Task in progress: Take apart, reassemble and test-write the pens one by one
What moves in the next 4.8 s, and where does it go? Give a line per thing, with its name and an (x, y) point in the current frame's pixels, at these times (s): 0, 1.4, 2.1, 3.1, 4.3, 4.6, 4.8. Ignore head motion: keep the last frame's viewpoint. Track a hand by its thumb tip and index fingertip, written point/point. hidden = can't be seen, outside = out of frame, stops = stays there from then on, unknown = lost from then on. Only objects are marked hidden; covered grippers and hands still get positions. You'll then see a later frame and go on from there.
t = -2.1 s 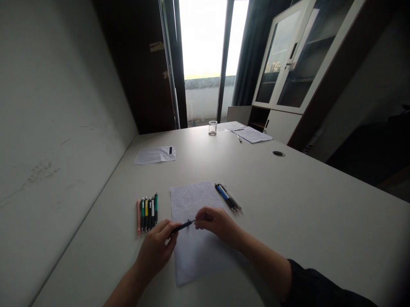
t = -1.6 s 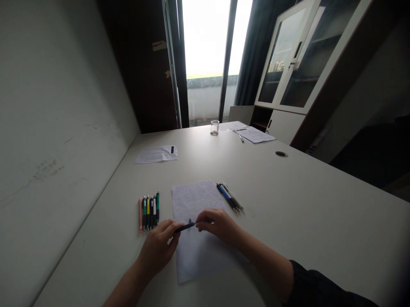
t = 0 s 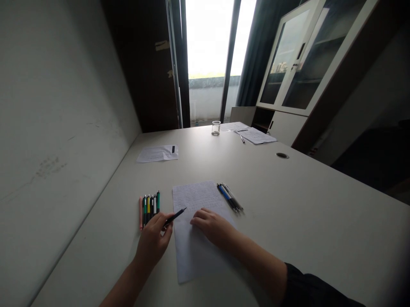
black pen: (173, 217) (182, 222) (183, 225) (184, 227) stops
left hand: (171, 223)/(177, 216) (177, 228)/(185, 221) (178, 229)/(186, 221) (178, 232)/(188, 225) (178, 234)/(189, 231) stops
right hand: (196, 224)/(190, 226) (195, 219)/(194, 217) (196, 222)/(194, 222) stops

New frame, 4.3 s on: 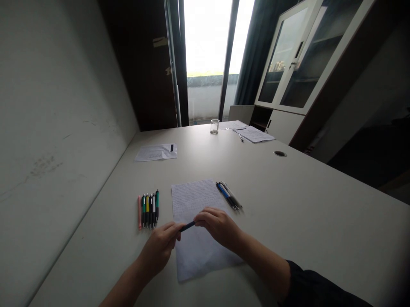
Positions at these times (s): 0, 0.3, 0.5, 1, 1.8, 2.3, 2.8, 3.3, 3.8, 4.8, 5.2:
right hand: (196, 223)/(194, 223) (197, 223)/(194, 224) (197, 223)/(194, 223) (195, 224)/(196, 224) (195, 223)/(195, 220) (196, 221)/(199, 226) (195, 223)/(197, 224) (195, 225)/(195, 223) (197, 224)/(201, 228) (198, 230)/(201, 235) (194, 233)/(196, 233)

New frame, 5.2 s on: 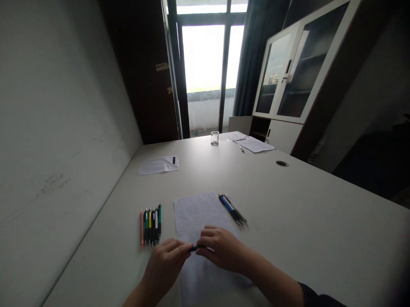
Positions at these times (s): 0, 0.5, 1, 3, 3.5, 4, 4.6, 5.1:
black pen: (194, 248) (193, 242) (213, 220) (224, 218) (204, 215) (198, 219) stops
left hand: (189, 253)/(194, 247) (185, 245)/(183, 243) (182, 241)/(181, 239) (180, 245)/(186, 243) (184, 255)/(194, 243) (184, 256)/(193, 239) stops
right hand: (198, 251)/(200, 251) (201, 245)/(197, 239) (211, 222)/(214, 195) (216, 212)/(217, 217) (190, 218)/(193, 220) (186, 219)/(191, 228) stops

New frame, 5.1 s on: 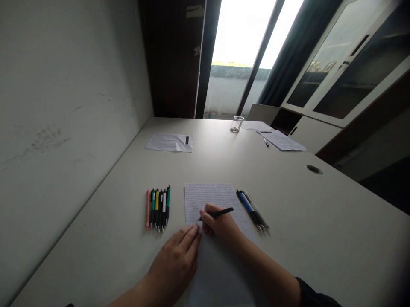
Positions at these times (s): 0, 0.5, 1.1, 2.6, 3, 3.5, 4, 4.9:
black pen: (216, 214) (218, 214) (226, 212) (248, 210) (246, 211) (246, 210) (269, 205) (272, 214)
right hand: (201, 212)/(206, 223) (202, 211)/(206, 223) (210, 205)/(213, 219) (236, 202)/(243, 185) (234, 202)/(240, 186) (235, 203)/(240, 186) (257, 193)/(258, 181) (260, 197)/(254, 197)

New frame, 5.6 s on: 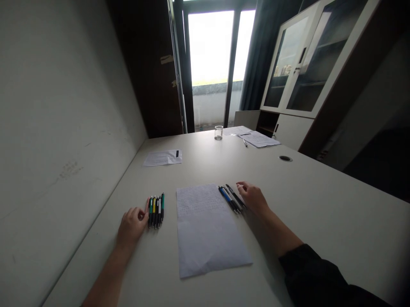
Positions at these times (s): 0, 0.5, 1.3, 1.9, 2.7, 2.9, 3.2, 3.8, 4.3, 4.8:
pink pen: (146, 211) (144, 210) (190, 220) (192, 224) stops
left hand: (147, 213)/(144, 217) (146, 212)/(143, 218) (191, 224)/(190, 228) (193, 228)/(193, 231) stops
right hand: (239, 186)/(236, 185) (239, 185)/(236, 184) (197, 211)/(195, 197) (195, 214)/(196, 202) stops

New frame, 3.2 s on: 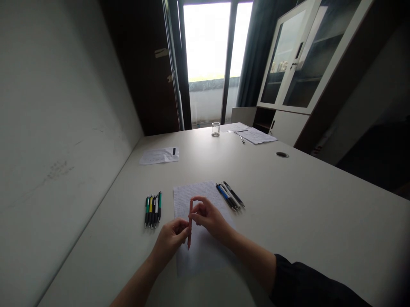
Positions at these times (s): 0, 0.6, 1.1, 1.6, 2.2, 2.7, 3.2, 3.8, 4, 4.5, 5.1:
pink pen: (190, 223) (191, 223) (191, 224) (191, 224) (190, 225) (184, 219) (173, 218) (181, 214) (183, 216) (185, 218) (186, 222)
left hand: (192, 227)/(192, 228) (193, 228)/(194, 228) (192, 227)/(192, 230) (192, 227)/(192, 230) (194, 229)/(193, 229) (188, 224)/(186, 225) (181, 219)/(179, 219) (174, 215)/(173, 215) (179, 221)/(180, 217) (179, 223)/(185, 220) (184, 227)/(188, 224)
right hand: (191, 217)/(192, 202) (192, 216)/(192, 201) (192, 216)/(192, 202) (192, 216)/(193, 201) (191, 218)/(189, 202) (192, 214)/(189, 203) (191, 217)/(193, 226) (197, 207)/(199, 219) (197, 206)/(201, 218) (196, 209)/(201, 219) (195, 214)/(197, 221)

